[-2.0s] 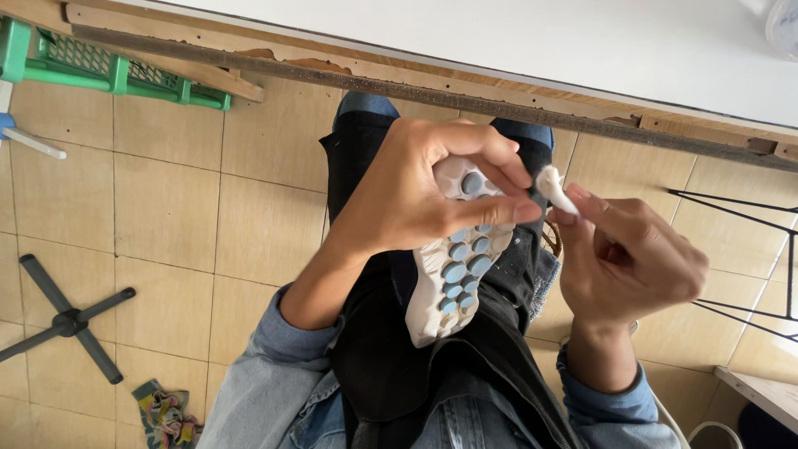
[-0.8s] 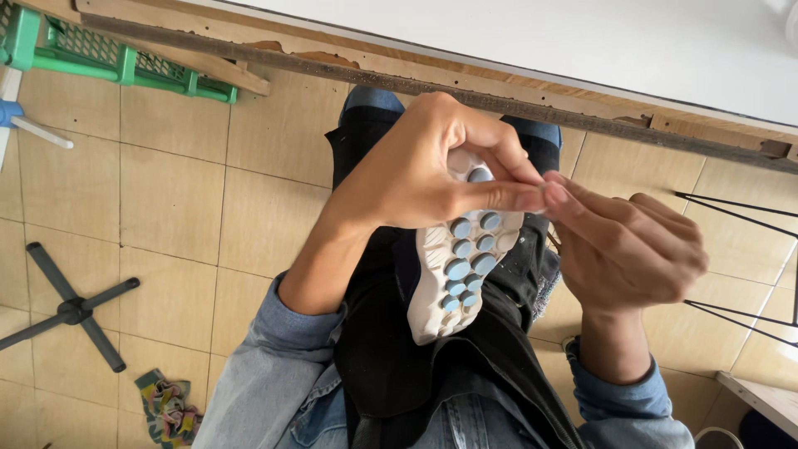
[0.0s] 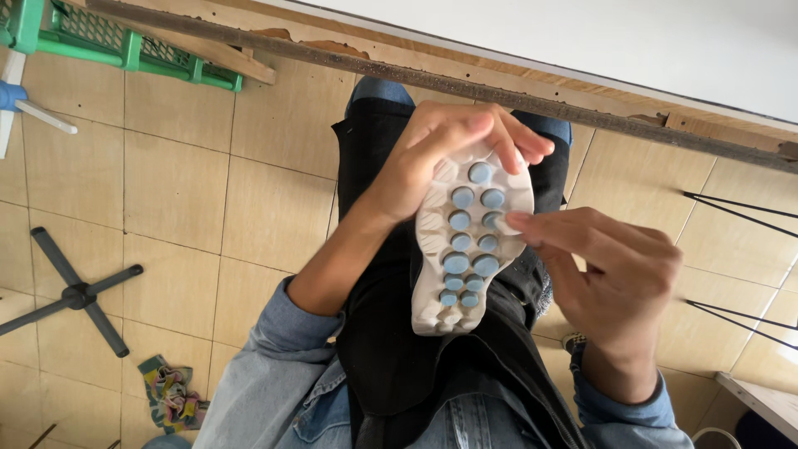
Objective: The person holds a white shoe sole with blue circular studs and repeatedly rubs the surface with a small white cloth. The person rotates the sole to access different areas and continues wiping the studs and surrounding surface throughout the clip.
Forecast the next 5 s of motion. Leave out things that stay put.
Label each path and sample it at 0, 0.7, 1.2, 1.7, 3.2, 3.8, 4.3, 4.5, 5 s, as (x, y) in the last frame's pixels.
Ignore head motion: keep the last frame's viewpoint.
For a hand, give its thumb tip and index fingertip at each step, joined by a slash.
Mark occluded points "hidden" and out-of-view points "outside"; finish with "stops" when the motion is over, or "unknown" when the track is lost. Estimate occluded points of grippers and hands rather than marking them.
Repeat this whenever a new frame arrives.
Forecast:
white-soled shoe with blue studs: (473, 237) (478, 241) (488, 239) (475, 239) (492, 238) (497, 239) (494, 244) stops
small white cloth: (507, 223) (487, 215) (495, 210) (537, 211) (491, 217) (499, 222) (517, 218) (518, 214) (497, 241)
left hand: (488, 117)/(519, 174) (498, 123)/(526, 176) (497, 122)/(528, 172) (493, 139)/(510, 176) (491, 136)/(504, 180) (500, 141)/(513, 187) (491, 143)/(499, 189) (494, 140)/(504, 186) (497, 140)/(505, 189)
right hand: (531, 221)/(522, 226) (517, 224)/(487, 227) (526, 226)/(525, 226) (576, 213)/(563, 218) (515, 229)/(500, 228) (518, 237)/(515, 233) (531, 225)/(525, 216) (541, 226)/(539, 213) (517, 254)/(512, 249)

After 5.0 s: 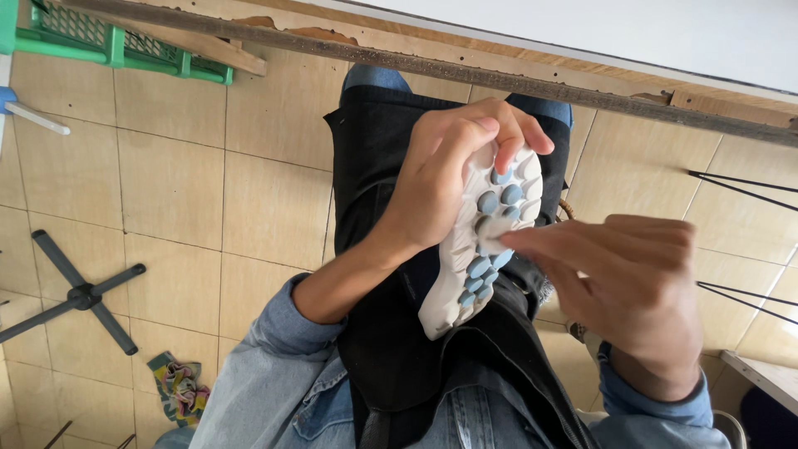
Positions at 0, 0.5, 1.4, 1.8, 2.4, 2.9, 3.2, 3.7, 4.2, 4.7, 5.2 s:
white-soled shoe with blue studs: (484, 234) (484, 231) (495, 226) (493, 237) (496, 230) (508, 238) (510, 242) (518, 236) (513, 238) (503, 242) (503, 248)
small white cloth: (493, 233) (487, 222) (546, 197) (503, 218) (500, 216) (544, 234) (524, 230) (521, 233) (530, 217) (554, 221) (519, 232)
left hand: (489, 127)/(499, 179) (490, 126)/(501, 177) (494, 124)/(500, 173) (505, 129)/(505, 171) (493, 104)/(497, 159) (514, 117)/(510, 178) (528, 124)/(516, 180) (534, 113)/(523, 175) (533, 116)/(513, 172) (504, 127)/(490, 181) (514, 133)/(501, 189)
right hand: (513, 246)/(508, 241) (526, 225)/(497, 237) (578, 205)/(567, 204) (516, 235)/(510, 232) (521, 229)/(507, 231) (589, 224)/(569, 241) (559, 236)/(540, 239) (549, 253)/(539, 246) (543, 223)/(541, 226) (591, 230)/(579, 229) (535, 237)/(527, 239)

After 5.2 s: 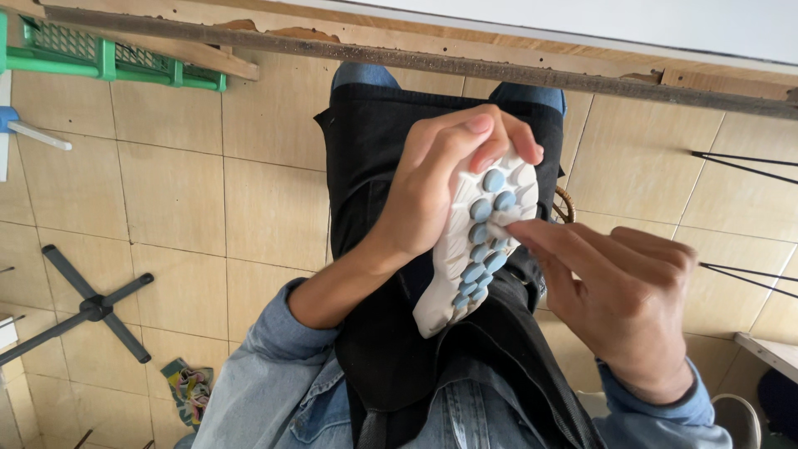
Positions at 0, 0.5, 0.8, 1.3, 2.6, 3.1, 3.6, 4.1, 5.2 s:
white-soled shoe with blue studs: (480, 239) (481, 244) (482, 241) (476, 238) (494, 273) (497, 267) (490, 254) (476, 252) (474, 232)
small white cloth: (503, 223) (503, 218) (506, 218) (523, 223) (519, 258) (548, 240) (499, 247) (472, 243) (479, 230)
left hand: (484, 123)/(477, 180) (492, 126)/(477, 185) (495, 118)/(480, 178) (475, 133)/(465, 189) (518, 173)/(519, 242) (512, 168)/(521, 236) (491, 145)/(499, 221) (474, 135)/(478, 205) (453, 114)/(469, 172)
right hand: (519, 228)/(511, 231) (519, 224)/(507, 230) (536, 215)/(515, 233) (558, 234)/(546, 224) (553, 260)/(543, 250) (585, 222)/(567, 222) (517, 250)/(522, 234) (488, 239)/(489, 232) (490, 241)/(502, 251)

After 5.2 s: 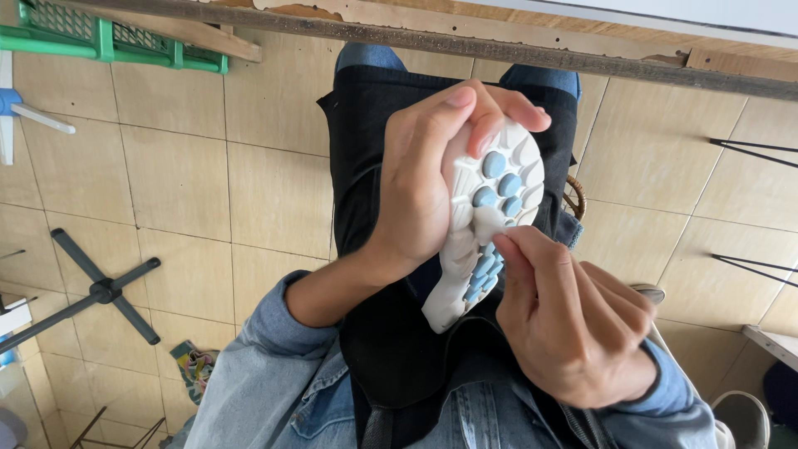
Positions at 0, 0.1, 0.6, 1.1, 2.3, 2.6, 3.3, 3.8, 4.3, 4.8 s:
white-soled shoe with blue studs: (484, 227) (482, 227) (483, 237) (486, 241) (474, 237) (467, 228) (461, 222) (477, 212) (477, 211) (474, 218)
small white cloth: (489, 223) (485, 220) (510, 233) (508, 236) (482, 225) (462, 216) (554, 169) (564, 162) (594, 142) (569, 145)
thin metal pick: hidden hidden hidden hidden hidden hidden hidden (603, 145) (646, 174) (594, 176)
left hand: (464, 97)/(480, 161) (458, 95)/(475, 163) (480, 106)/(485, 176) (498, 113)/(499, 183) (478, 96)/(479, 164) (460, 84)/(462, 152) (550, 196)/(567, 169) (559, 183)/(554, 158) (558, 178)/(545, 144) (563, 162)/(575, 144)
right hand: (501, 235)/(513, 245) (498, 232)/(510, 238) (518, 247)/(548, 249) (556, 237)/(534, 238) (496, 222)/(511, 217) (478, 213)/(492, 206) (576, 170)/(574, 174) (598, 185)/(575, 143) (597, 164)/(612, 173) (588, 178)/(596, 161)

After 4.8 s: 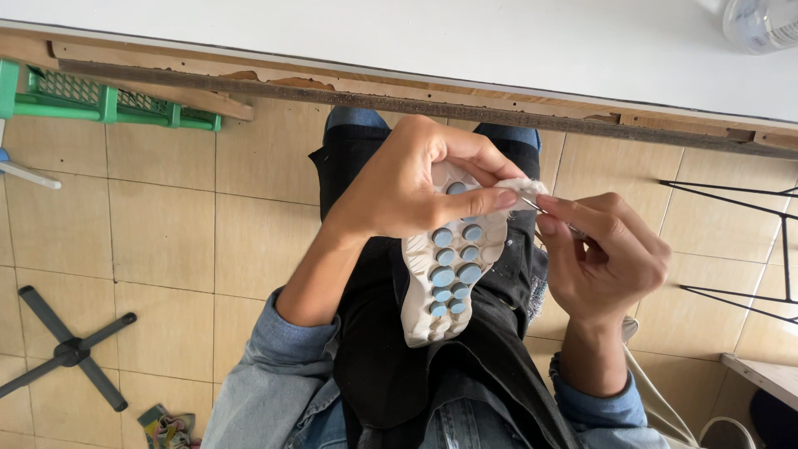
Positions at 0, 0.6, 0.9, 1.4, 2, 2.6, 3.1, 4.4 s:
white-soled shoe with blue studs: (454, 249) (451, 251) (452, 250) (452, 245) (425, 248) (435, 255) (441, 253) (431, 254)
small white cloth: (522, 190) (526, 195) (519, 199) (524, 199) (497, 248) (488, 247) (476, 247) (480, 256)
thin metal pick: (549, 213) (531, 201) (537, 208) hidden hidden hidden hidden hidden
left hand: (519, 202)/(528, 188) (514, 206)/(521, 192) (524, 204)/(521, 196) (515, 207)/(518, 183) (477, 208)/(459, 213) (488, 217)/(478, 218) (497, 216)/(486, 218) (487, 229)/(445, 235)
right hand: (544, 215)/(549, 202) (535, 192)/(539, 204) (482, 214)/(537, 183) (550, 191)/(536, 190) (534, 232)/(501, 241) (506, 235)/(488, 243) (496, 237)/(481, 241) (513, 237)/(488, 257)

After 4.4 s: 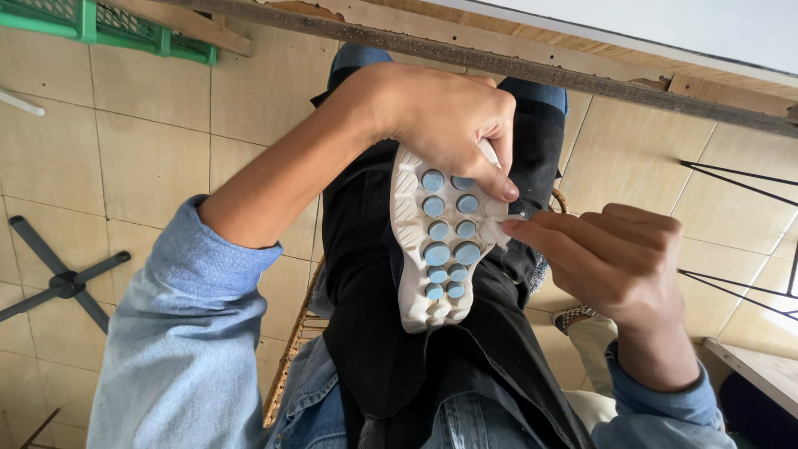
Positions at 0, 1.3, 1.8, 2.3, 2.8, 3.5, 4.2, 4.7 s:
small white cloth: (501, 231) (490, 209) (494, 228) (493, 217) (493, 220) (497, 225) (490, 229) (487, 232)
left hand: (514, 202)/(465, 204) (504, 185)/(438, 183) (503, 185)/(472, 184) (504, 183)/(450, 169) (506, 185)/(458, 185) (517, 193)/(450, 183) (517, 197)/(485, 191) (513, 193)/(486, 183)
right hand: (541, 213)/(511, 233) (518, 213)/(490, 226) (509, 230)/(493, 237) (527, 225)/(494, 227) (503, 225)/(496, 230) (520, 227)/(509, 233) (509, 232)/(500, 234) (510, 238)/(497, 239)

